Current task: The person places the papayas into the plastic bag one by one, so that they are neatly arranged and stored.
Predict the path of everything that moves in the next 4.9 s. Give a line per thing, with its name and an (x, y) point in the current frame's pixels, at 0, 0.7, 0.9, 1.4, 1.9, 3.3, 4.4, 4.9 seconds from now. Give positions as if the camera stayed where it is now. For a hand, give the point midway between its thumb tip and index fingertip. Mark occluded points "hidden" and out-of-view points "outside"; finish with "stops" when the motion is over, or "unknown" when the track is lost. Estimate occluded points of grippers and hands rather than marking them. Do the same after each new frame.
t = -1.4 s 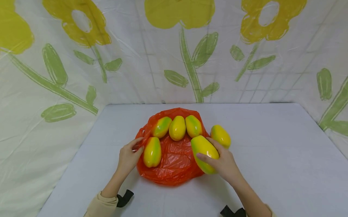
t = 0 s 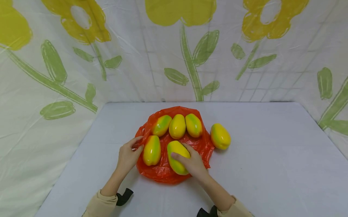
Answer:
yellow-green papaya: (179, 157) (177, 154) (175, 154) (172, 151) stops
right hand: (175, 148) (175, 143) (174, 143) (170, 141) (168, 140) (175, 142) (186, 137) unknown

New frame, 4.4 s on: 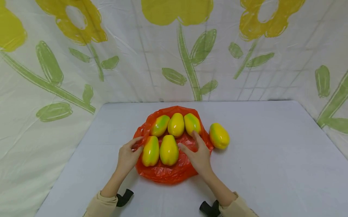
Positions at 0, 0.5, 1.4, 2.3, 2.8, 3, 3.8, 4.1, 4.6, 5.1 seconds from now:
yellow-green papaya: (219, 136) (219, 136) (219, 136) (219, 136) (219, 136) (219, 136) (220, 136) (222, 134) (224, 133) (225, 131)

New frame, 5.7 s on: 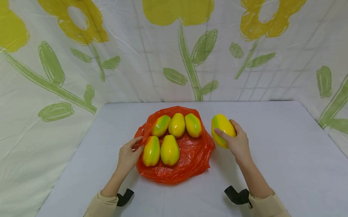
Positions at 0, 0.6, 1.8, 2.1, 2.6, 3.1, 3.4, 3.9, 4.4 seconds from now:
yellow-green papaya: (223, 131) (217, 133) (199, 143) (197, 143) (188, 144) (187, 146) (188, 147) stops
right hand: (222, 124) (216, 125) (196, 136) (193, 135) (186, 136) (185, 138) (186, 139) (187, 141) (188, 142)

